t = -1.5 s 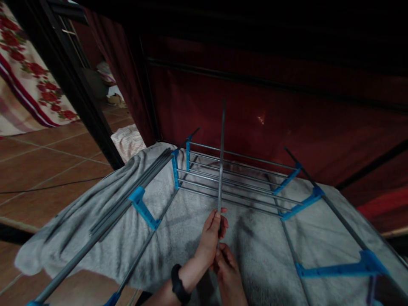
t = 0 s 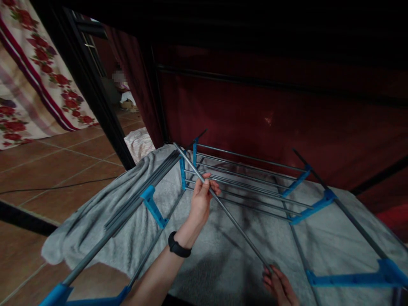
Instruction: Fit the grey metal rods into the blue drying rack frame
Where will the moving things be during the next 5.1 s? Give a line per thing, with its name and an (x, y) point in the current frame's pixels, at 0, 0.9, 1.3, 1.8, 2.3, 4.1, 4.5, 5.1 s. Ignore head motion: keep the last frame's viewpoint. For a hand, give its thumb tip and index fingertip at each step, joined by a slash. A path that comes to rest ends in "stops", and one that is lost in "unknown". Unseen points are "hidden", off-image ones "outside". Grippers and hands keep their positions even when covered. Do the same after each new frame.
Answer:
grey metal rod: (217, 199) (257, 216) (230, 222) (232, 218) (233, 215) (238, 223) (235, 220) (226, 208)
left hand: (211, 178)/(210, 175) (241, 218)/(243, 220) (226, 224)/(230, 224) (204, 214)/(206, 214) (191, 204)/(190, 202) (191, 193)/(188, 193) (199, 188)/(196, 190) (214, 189)/(212, 190)
right hand: (274, 274)/(270, 271) (276, 239)/(273, 233) (291, 233)/(287, 231) (296, 230)/(297, 237) (302, 233)/(300, 236) (292, 251)/(296, 254) (291, 253)/(293, 254) (284, 252)/(286, 249)

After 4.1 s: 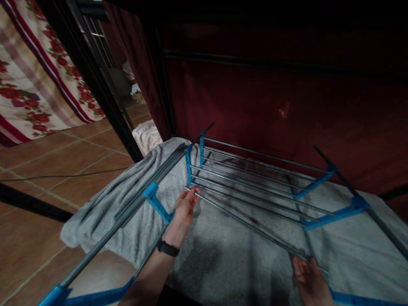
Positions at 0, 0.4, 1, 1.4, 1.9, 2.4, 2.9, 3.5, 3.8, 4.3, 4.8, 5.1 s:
grey metal rod: (245, 224) (242, 220) (233, 207) (225, 200) (216, 194) (212, 187) (207, 180) (206, 173) (206, 171) (210, 174) (203, 161) (211, 155)
left hand: (196, 189)/(193, 189) (205, 186)/(202, 187) (221, 188)/(219, 188) (229, 192)/(227, 192) (232, 194)/(228, 192) (230, 190)/(226, 188) (233, 196)/(229, 194) (242, 208)/(237, 206) (240, 207)/(236, 204) (246, 220)/(241, 218) (248, 230)/(243, 223) (249, 231)/(245, 224)
right hand: (305, 258)/(309, 262) (302, 259)/(305, 260) (294, 257)/(297, 253) (281, 250)/(284, 251) (275, 250)/(278, 248) (268, 253)/(268, 246) (259, 249)/(257, 246) (255, 245)/(247, 244) (253, 248)/(248, 246) (254, 245)/(244, 250) (245, 248)/(243, 241) (243, 248)/(240, 242)

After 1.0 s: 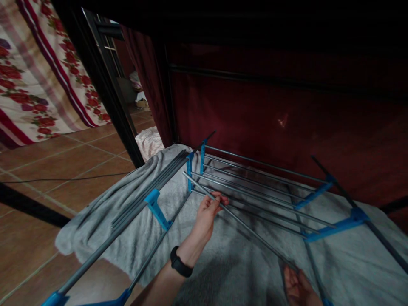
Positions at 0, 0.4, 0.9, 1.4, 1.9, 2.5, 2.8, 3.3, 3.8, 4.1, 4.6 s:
grey metal rod: (233, 216) (225, 208) (216, 201) (212, 195) (208, 188) (207, 180) (207, 178) (211, 181) (204, 168) (212, 163) (237, 177)
left hand: (222, 196)/(220, 196) (230, 200)/(228, 200) (232, 202)/(228, 200) (230, 198)/(226, 196) (233, 204)/(229, 202) (242, 217)/(238, 215) (241, 216)/(236, 212) (246, 230)/(241, 227) (248, 240)/(243, 233) (249, 241)/(245, 234) (244, 253)/(242, 247)
right hand: (296, 272)/(299, 268) (282, 263)/(286, 264) (276, 264)/(279, 261) (269, 266)/(269, 259) (260, 262)/(257, 258) (256, 257)/(247, 256) (253, 260)/(248, 258) (254, 257)/(244, 262) (245, 260)/(243, 252) (243, 260)/(240, 253) (251, 242)/(246, 238)

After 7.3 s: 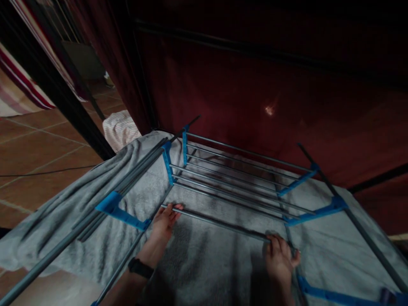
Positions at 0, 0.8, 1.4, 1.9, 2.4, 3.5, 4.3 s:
left hand: (174, 205)/(173, 206) (172, 206)/(170, 204) (163, 204)/(162, 201) (162, 203)/(162, 204) (162, 207)/(162, 206) (169, 205)/(166, 205) (198, 214)/(193, 210)
right hand: (270, 246)/(268, 239) (304, 255)/(317, 253) (306, 252)/(307, 251) (307, 251)/(306, 256) (300, 246)/(304, 255) (299, 249)/(304, 251) (288, 245)/(294, 244)

